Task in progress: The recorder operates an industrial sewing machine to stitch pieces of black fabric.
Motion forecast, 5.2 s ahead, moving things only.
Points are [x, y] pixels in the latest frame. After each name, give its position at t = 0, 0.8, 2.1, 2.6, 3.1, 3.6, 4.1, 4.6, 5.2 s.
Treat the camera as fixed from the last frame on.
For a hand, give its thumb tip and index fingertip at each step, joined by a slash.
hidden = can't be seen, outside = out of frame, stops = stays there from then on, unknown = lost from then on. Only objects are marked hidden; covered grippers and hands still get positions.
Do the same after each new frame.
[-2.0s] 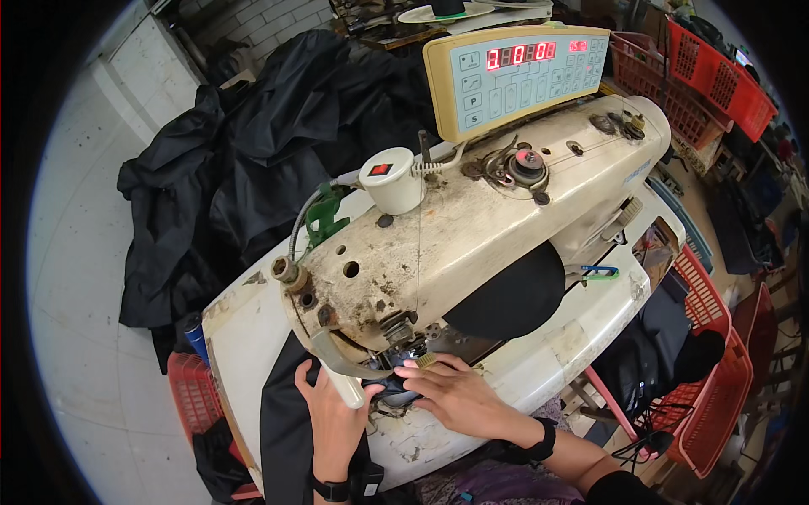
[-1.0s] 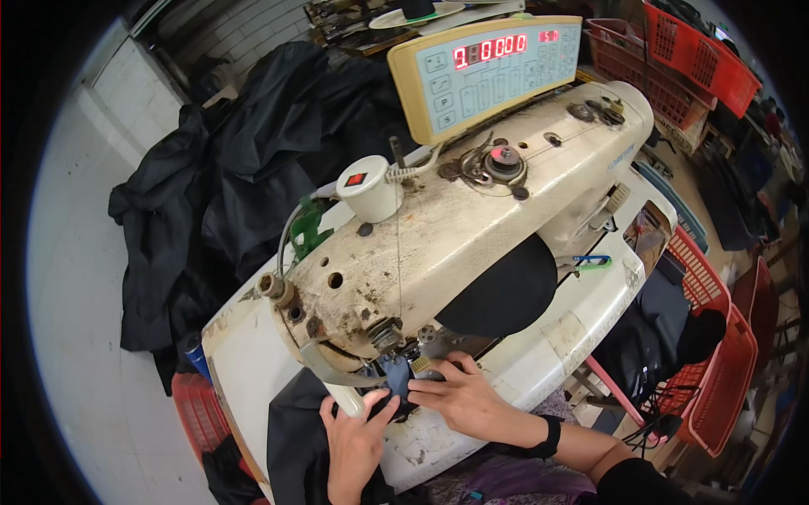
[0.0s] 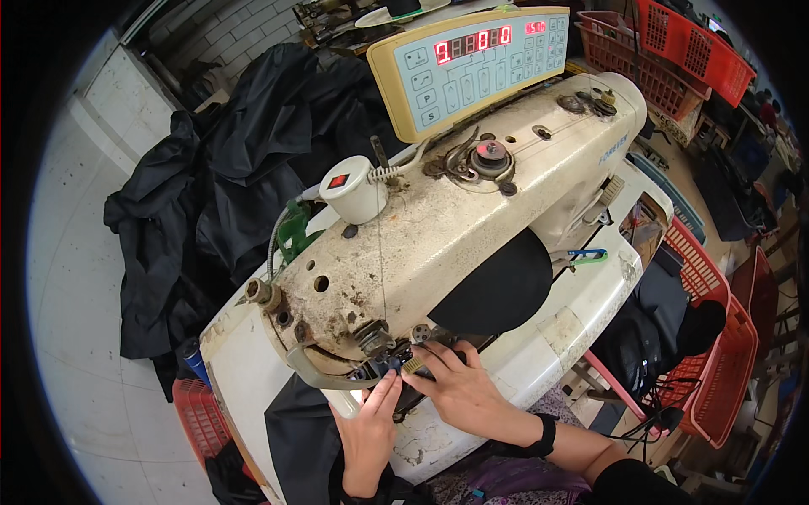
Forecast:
left hand: [386, 410]/[394, 384] [377, 418]/[393, 396] [381, 412]/[393, 394] [391, 413]/[402, 396] [393, 403]/[388, 392] [378, 396]/[384, 366] [386, 392]/[399, 371] [391, 388]/[398, 365] [376, 375]/[369, 361]
right hand: [433, 391]/[411, 370] [423, 415]/[405, 397] [435, 400]/[416, 398] [436, 389]/[413, 382] [425, 402]/[410, 385] [424, 402]/[408, 386] [425, 405]/[411, 391] [424, 391]/[412, 377] [426, 386]/[408, 367]

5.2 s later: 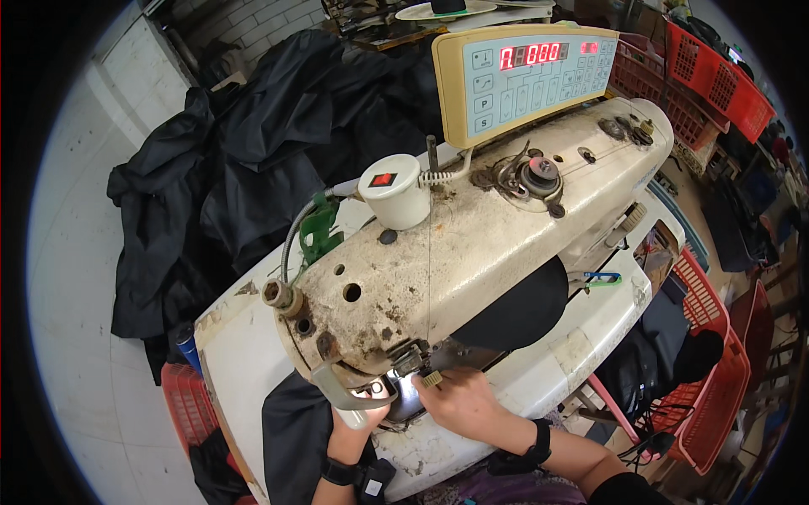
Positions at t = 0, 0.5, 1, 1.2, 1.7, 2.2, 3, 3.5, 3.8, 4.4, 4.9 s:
black fabric sleeve with sewn round end: [298, 436] [315, 433] [202, 255] hidden hidden hidden hidden hidden hidden hidden hidden
rectangular black fabric piece: hidden hidden hidden hidden outside outside outside outside [297, 492] [300, 490] outside
left hand: [377, 380]/[372, 365] [325, 403]/[273, 362] [121, 290]/[132, 273] [152, 237]/[152, 207] outside outside outside [353, 487]/[295, 466] [352, 466]/[332, 412] [332, 471]/[328, 456] outside
right hand: [430, 396]/[414, 376] [423, 395]/[416, 383] [419, 389]/[425, 390] [417, 393]/[417, 390] [420, 378]/[417, 374] [428, 371]/[423, 366] [362, 431]/[352, 411] [386, 429]/[384, 418] [413, 455]/[425, 448] [387, 444]/[414, 452] [389, 503]/[379, 497]

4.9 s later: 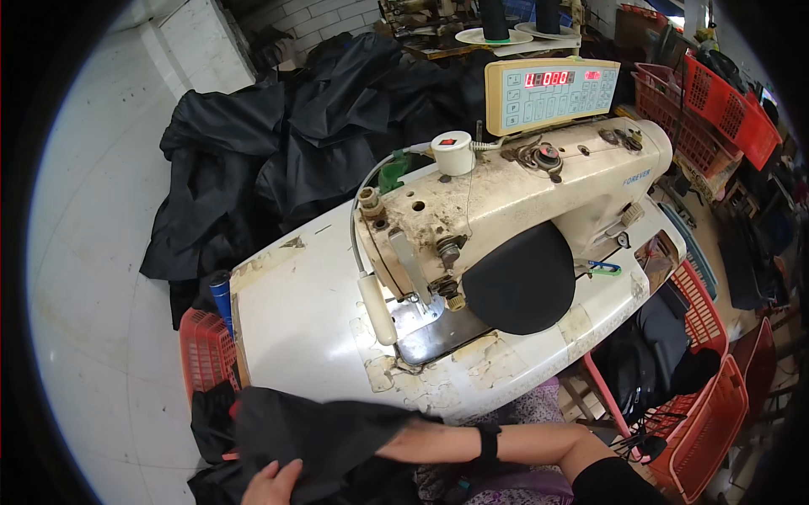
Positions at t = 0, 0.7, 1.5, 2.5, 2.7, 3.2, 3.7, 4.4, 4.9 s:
rectangular black fabric piece: [322, 442] [304, 397] [300, 366] [290, 375] [293, 372] [303, 368] [309, 363] [302, 339] [300, 337]
round black fabric piece: [521, 280] [521, 280] [521, 280] [428, 357] [407, 359] [403, 366] [395, 365] [376, 350] [372, 347]
left hand: [290, 479]/[296, 456] [405, 399]/[394, 395] [412, 372]/[396, 323] [425, 422]/[407, 386] [399, 441]/[397, 416] [416, 383]/[417, 348] [413, 377]/[412, 378] [404, 365]/[417, 340] [408, 364]/[419, 338]
right hand: [386, 455]/[376, 448] [401, 447]/[379, 430] [446, 401]/[428, 387] [410, 419]/[402, 409] [375, 420]/[366, 408] [435, 434]/[416, 409] [455, 407]/[439, 395] [446, 388]/[431, 371] [448, 383]/[435, 371]

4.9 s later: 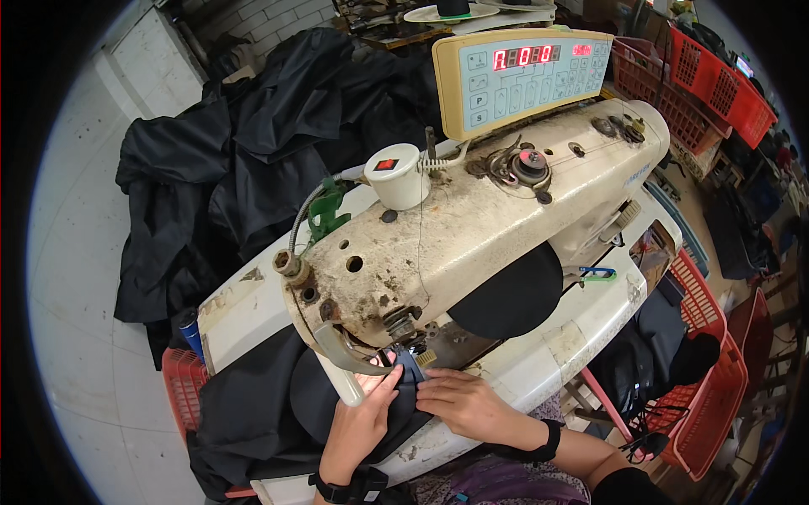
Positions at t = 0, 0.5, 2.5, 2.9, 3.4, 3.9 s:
rectangular black fabric piece: [263, 410] [264, 411] [270, 401] [275, 394] [273, 424] [285, 420]
round black fabric piece: [348, 398] [348, 398] [383, 401] [388, 393] [395, 392] [398, 404]
left hand: [393, 397]/[402, 369] [398, 404]/[404, 373] [378, 394]/[393, 366] [404, 378]/[396, 363] [371, 383]/[369, 359] [397, 393]/[402, 375]
right hand: [438, 413]/[423, 403] [438, 407]/[425, 400] [434, 436]/[439, 428] [429, 433]/[429, 425] [423, 434]/[426, 421] [433, 462]/[436, 454]

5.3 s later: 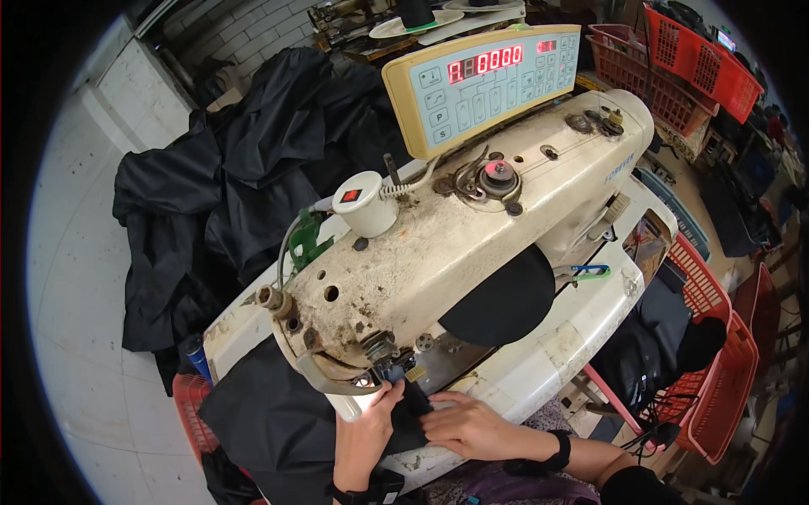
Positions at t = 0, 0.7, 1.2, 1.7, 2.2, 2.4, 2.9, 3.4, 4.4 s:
rectangular black fabric piece: [278, 423] [279, 421] [288, 442] [293, 440] [278, 448] [278, 450] [281, 446] [286, 444] [286, 433]
left hand: [388, 404]/[399, 387] [391, 396]/[403, 375] [374, 410]/[392, 387] [390, 396]/[394, 386] [352, 392]/[344, 375] [356, 408]/[364, 395] [380, 417]/[385, 408] [380, 413]/[394, 395] [383, 397]/[393, 383]
right hand: [430, 445]/[427, 437] [416, 421]/[410, 411] [435, 449]/[430, 444] [433, 439]/[422, 433] [418, 439]/[418, 427] [437, 455]/[431, 446] [448, 454]/[436, 449] [445, 446]/[432, 441] [420, 417]/[406, 407]

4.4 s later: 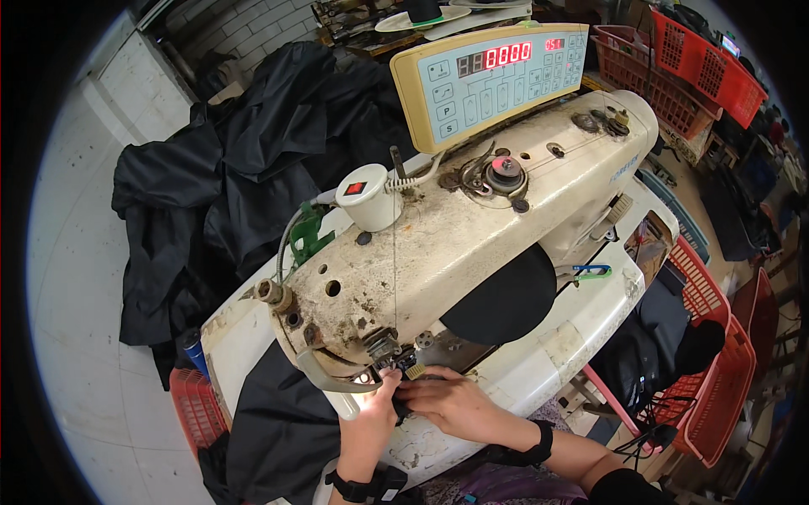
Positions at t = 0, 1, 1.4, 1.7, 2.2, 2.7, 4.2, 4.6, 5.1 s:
left hand: [381, 393]/[392, 380] [388, 400]/[402, 368] [394, 403]/[390, 388] [398, 397]/[395, 385] [401, 389]/[397, 365] [394, 404]/[372, 373] [388, 397]/[382, 385] [400, 399]/[396, 385] [373, 412]/[376, 388]
right hand: [419, 414]/[405, 405] [414, 427]/[408, 412] [426, 429]/[416, 420] [430, 424]/[417, 418] [426, 419]/[415, 414] [417, 404]/[405, 396] [424, 408]/[412, 402] [428, 408]/[412, 397] [424, 403]/[407, 391]

